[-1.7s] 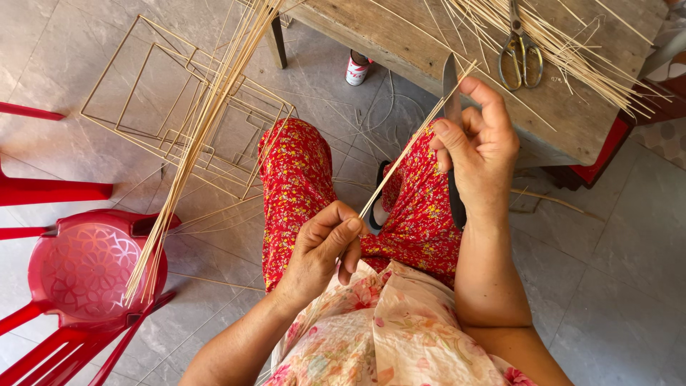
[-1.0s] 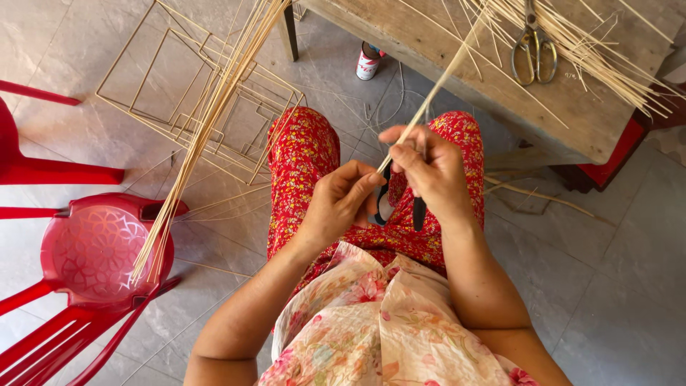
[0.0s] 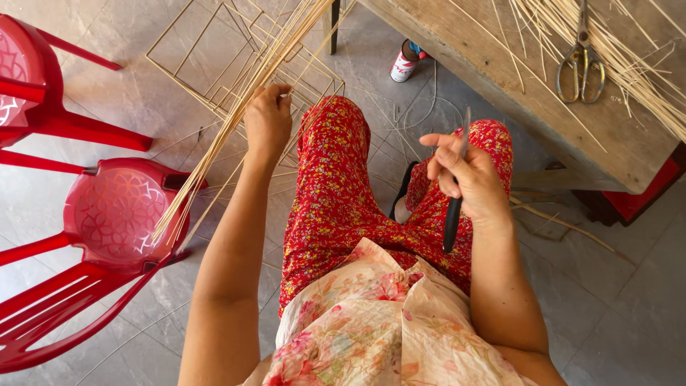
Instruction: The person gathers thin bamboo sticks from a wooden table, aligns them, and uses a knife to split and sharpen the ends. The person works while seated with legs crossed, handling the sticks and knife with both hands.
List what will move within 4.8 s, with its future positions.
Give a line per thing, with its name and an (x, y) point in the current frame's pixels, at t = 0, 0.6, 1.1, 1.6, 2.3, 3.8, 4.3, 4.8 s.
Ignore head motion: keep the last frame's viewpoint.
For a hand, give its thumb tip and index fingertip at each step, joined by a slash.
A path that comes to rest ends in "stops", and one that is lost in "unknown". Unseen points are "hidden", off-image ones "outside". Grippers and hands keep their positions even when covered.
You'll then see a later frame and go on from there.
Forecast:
black-handled knife: (459, 182) (416, 213) (423, 206) (427, 215) (518, 188) (444, 216) (459, 209) (468, 203)
thin bamboo sliver: hidden hidden (270, 103) (330, 151) (409, 171) (411, 155) (405, 154) (397, 161)
split bamboo strip: (277, 107) (274, 105) (293, 107) stops
left hand: (288, 97)/(287, 91) (284, 87)/(282, 92) (281, 81)/(281, 82) (336, 141)/(342, 144) (321, 198)/(327, 199) (362, 173)/(367, 176) (351, 177)/(357, 179) (354, 178)/(359, 179)
right hand: (443, 150)/(427, 144) (412, 167)/(389, 165) (417, 168)/(401, 147) (418, 181)/(400, 144) (531, 158)/(510, 119) (430, 179)/(414, 143) (450, 171)/(437, 136) (458, 168)/(447, 132)

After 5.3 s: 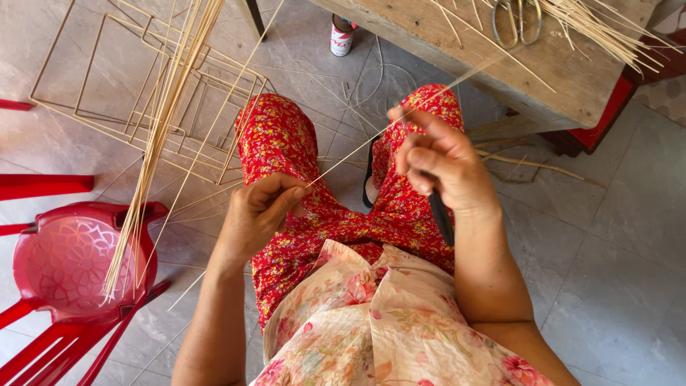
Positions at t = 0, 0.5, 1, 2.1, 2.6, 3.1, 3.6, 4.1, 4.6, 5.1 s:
black-handled knife: (429, 184) (426, 182) (460, 153) (417, 197) (410, 194) (397, 198) (389, 196) (406, 182) (414, 177) (412, 172)
thin bamboo sliver: (334, 166) (336, 162) (316, 173) (345, 147) (345, 152) (354, 148) (375, 138) (375, 131) (378, 132) (380, 135)
left hand: (299, 190)/(307, 191) (304, 187)/(312, 184) (287, 194)/(295, 191) (318, 170)/(326, 168) (321, 173)/(329, 172) (335, 164)/(343, 161) (328, 171)/(335, 171) (336, 164)/(344, 160) (333, 166)/(338, 168) (339, 168)/(345, 169)
right hand: (410, 154)/(393, 115) (412, 150)/(394, 115) (449, 123)/(434, 85) (401, 159)/(385, 117) (389, 160)/(373, 125) (379, 167)/(362, 131) (375, 171)/(356, 141) (388, 155)/(374, 121) (393, 152)/(378, 122) (393, 155)/(379, 126)

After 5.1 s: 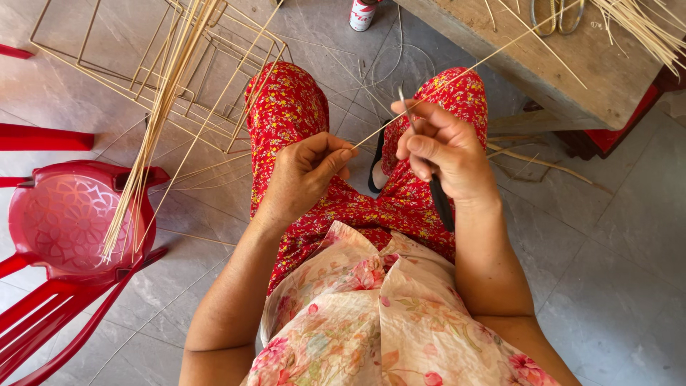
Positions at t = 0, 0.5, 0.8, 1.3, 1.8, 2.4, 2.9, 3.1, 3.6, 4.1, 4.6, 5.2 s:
black-handled knife: (427, 161) (429, 162) (440, 157) (420, 161) (412, 168) (409, 170) (409, 168) (401, 168) (420, 157) (413, 162) (409, 168) (402, 172)
thin bamboo sliver: (394, 119) (396, 118) (390, 125) (379, 125) (377, 127) (376, 121) (381, 119) (370, 126) stops
left hand: (348, 151)/(354, 153) (351, 149)/(356, 152) (340, 156)/(349, 156) (342, 151)/(349, 154) (347, 152)/(354, 150) (337, 147)/(343, 150) (330, 155)/(336, 161) (341, 153)/(346, 154) (334, 153)/(341, 158) (333, 151)/(341, 156) (329, 162)/(333, 159) (327, 157)/(334, 159)
right hand: (408, 141)/(395, 109) (410, 141)/(396, 109) (423, 132)/(410, 98) (399, 140)/(383, 109) (398, 141)/(383, 111) (387, 144)/(372, 112) (387, 141)/(373, 114) (377, 147)/(366, 119) (398, 135)/(386, 105) (391, 142)/(376, 111) (392, 142)/(376, 112) (390, 144)/(374, 116)

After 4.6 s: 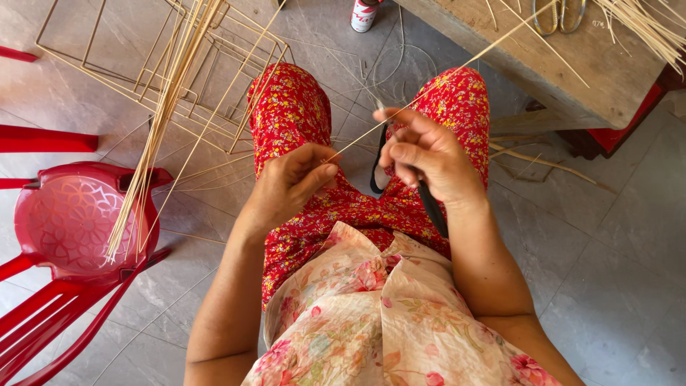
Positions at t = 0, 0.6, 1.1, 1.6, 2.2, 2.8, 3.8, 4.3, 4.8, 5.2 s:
black-handled knife: (413, 172) (406, 175) (412, 170) (433, 158) (430, 158) (409, 170) (414, 168) (419, 165) (435, 156) (425, 166)
thin bamboo sliver: (375, 128) (375, 132) (377, 129) (379, 127) (382, 125) (366, 136) (364, 135) (355, 142) (352, 140) (337, 155)
left hand: (333, 165)/(337, 162) (331, 160)/(338, 163) (345, 153)/(350, 156) (333, 157)/(339, 161) (343, 153)/(348, 153) (343, 156)/(348, 153) (327, 159)/(335, 158) (338, 154)/(346, 152) (319, 163)/(326, 160) (333, 158)/(339, 156)
right hand: (396, 146)/(380, 116) (394, 148)/(378, 120) (397, 146)/(382, 116) (417, 132)/(402, 100) (409, 134)/(395, 103) (393, 146)/(378, 117) (400, 139)/(386, 111) (403, 135)/(387, 107) (415, 127)/(401, 98) (409, 134)/(392, 107)

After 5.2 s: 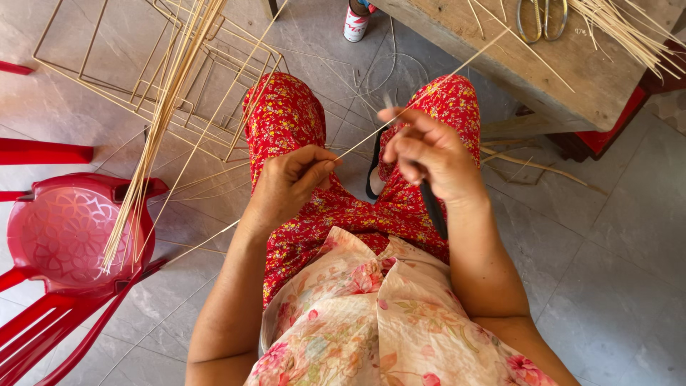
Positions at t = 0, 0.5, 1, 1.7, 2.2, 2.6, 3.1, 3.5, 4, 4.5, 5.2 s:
black-handled knife: (418, 172) (445, 153) (403, 171) (443, 145) (443, 164) (432, 165) (394, 175) (383, 172) (384, 170) (383, 171) (384, 165)
thin bamboo sliver: (332, 162) (324, 162) (324, 153) (333, 147) (313, 183) (308, 187) (27, 145) (80, 120) (89, 88) (93, 76) (80, 84)
left hand: (329, 165)/(334, 162) (322, 165)/(328, 166) (321, 159)/(327, 157) (322, 159)/(330, 160) (336, 172)/(341, 174) (325, 180)/(331, 173) (91, 57)/(92, 59) (137, 51)/(134, 49) (127, 53)/(124, 48) (151, 10)/outside (162, 15)/(156, 10)
right hand: (402, 140)/(386, 114) (440, 119)/(430, 87) (385, 149)/(379, 105) (440, 111)/(447, 77) (438, 131)/(430, 99) (428, 132)/(420, 98) (380, 138)/(367, 124) (366, 136)/(356, 125) (367, 132)/(356, 123) stops

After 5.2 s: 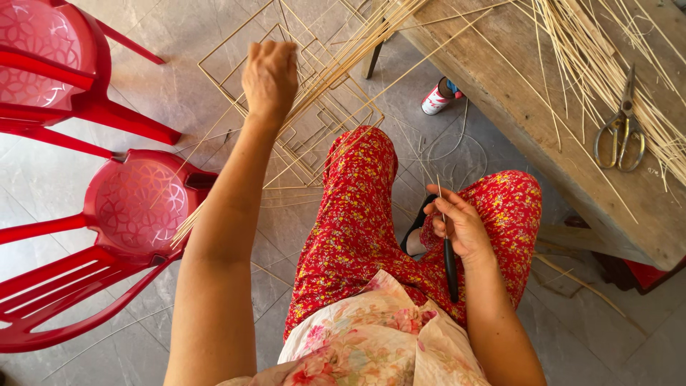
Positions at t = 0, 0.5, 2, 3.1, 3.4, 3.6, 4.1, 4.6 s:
black-handled knife: (447, 238) (445, 239) (442, 233) (493, 245) (480, 248) (510, 239) stops
split bamboo strip: (348, 114) (348, 114) (351, 121) (452, 210) (453, 209) (425, 220) (395, 227) (394, 225)
bundle of long bamboo strips: (300, 104) (296, 106) (306, 134) stops
left hand: (293, 53)/(290, 47) (326, 91)/(312, 70) (356, 125)/(356, 121) (401, 231)/(407, 230) (391, 233)/(396, 232) (384, 236)/(389, 232) (384, 232)/(390, 232) (376, 232)/(383, 230)
right hand: (439, 201)/(430, 188) (439, 200)/(429, 187) (440, 196)/(432, 188) (487, 217)/(478, 192) (479, 222)/(469, 197) (505, 209)/(498, 184) (503, 204)/(498, 180) (514, 210)/(531, 167)

